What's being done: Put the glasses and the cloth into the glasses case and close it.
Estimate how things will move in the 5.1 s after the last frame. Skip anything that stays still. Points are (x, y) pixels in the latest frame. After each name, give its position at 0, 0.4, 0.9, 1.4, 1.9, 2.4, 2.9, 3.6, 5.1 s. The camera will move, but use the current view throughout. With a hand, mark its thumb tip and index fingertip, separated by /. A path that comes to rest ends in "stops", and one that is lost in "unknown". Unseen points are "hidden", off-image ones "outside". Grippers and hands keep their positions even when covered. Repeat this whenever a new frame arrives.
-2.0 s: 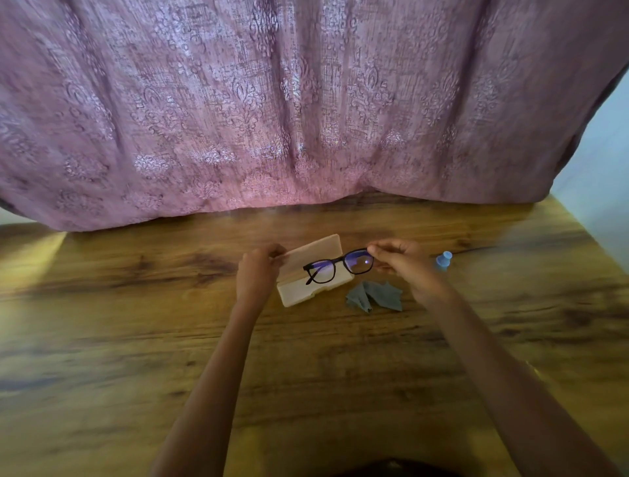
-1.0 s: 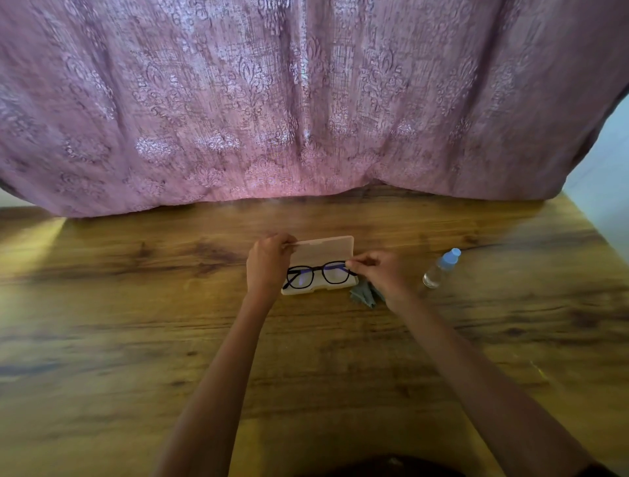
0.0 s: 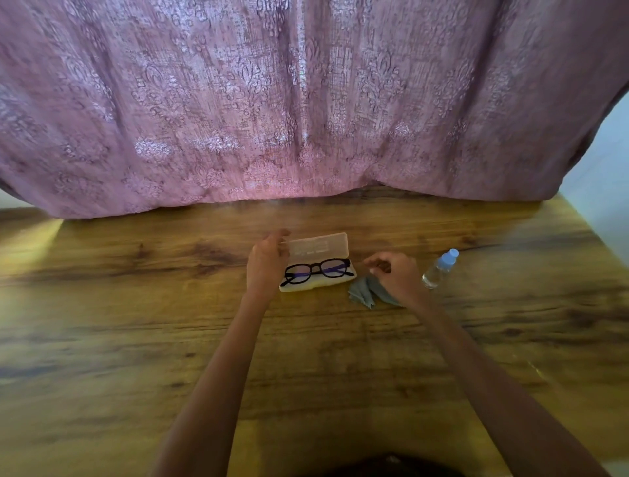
grey cleaning cloth: (370, 292) (373, 293) (364, 266) (379, 267) (376, 274) (343, 274) (344, 280) (352, 265) (360, 253)
left hand: (284, 248)/(288, 232) (286, 244)/(286, 231) (358, 265)/(344, 244) (363, 265)/(357, 239) (366, 258)/(367, 252) (336, 228)/(330, 233) (329, 245)/(333, 253) (339, 264)/(334, 241) (331, 243)/(348, 233)
right hand: (371, 268)/(365, 263) (372, 281)/(374, 274) (368, 247)/(366, 250) (366, 242)/(365, 237) (364, 239)/(360, 242) (345, 271)/(343, 250) (347, 260)/(339, 262) (354, 253)/(345, 247) (363, 245)/(365, 244)

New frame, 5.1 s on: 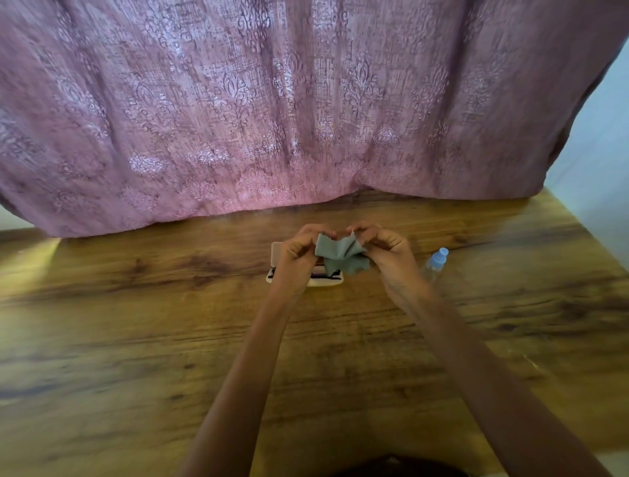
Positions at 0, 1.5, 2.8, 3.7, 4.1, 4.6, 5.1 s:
translucent plastic glasses case: (308, 268) (308, 268) (305, 263) (326, 271) stops
grey cleaning cloth: (342, 254) (345, 255) (357, 256) (315, 269) (323, 279) (329, 278) (332, 276)
left hand: (323, 247)/(338, 237) (325, 255)/(328, 245) (282, 246)/(270, 239) (295, 258)/(295, 256) (295, 258)/(296, 255) (297, 258)/(297, 254) (321, 303)/(303, 248)
right hand: (355, 248)/(355, 247) (351, 255)/(348, 249) (351, 254)/(358, 234) (323, 262)/(325, 255) (334, 267)/(337, 259) (336, 268)/(349, 245) (339, 299)/(343, 241)

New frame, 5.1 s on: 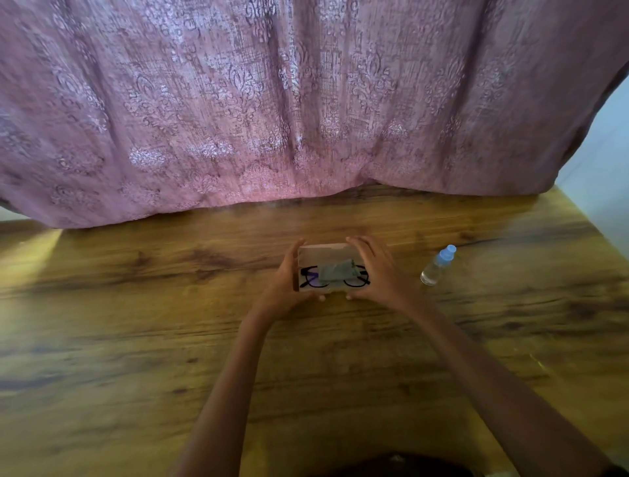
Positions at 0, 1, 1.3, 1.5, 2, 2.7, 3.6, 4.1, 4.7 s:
translucent plastic glasses case: (333, 269) (333, 270) (334, 270) (335, 264) (334, 244) stops
small clear spray bottle with blue cap: (438, 266) (438, 266) (438, 266) (438, 266) (438, 266) (438, 266) (425, 249) (393, 229) (392, 232)
left hand: (325, 299)/(307, 243) (312, 284)/(316, 257) (315, 284)/(318, 257) (312, 277)/(315, 251) (315, 261)/(315, 233) (317, 258)/(304, 228) stops
right hand: (344, 295)/(348, 237) (355, 283)/(353, 254) (351, 284)/(347, 256) (353, 280)/(348, 252) (355, 260)/(347, 231) (410, 226)/(424, 207) (406, 263)/(417, 252) (379, 246)/(391, 229) (378, 249)/(389, 232)

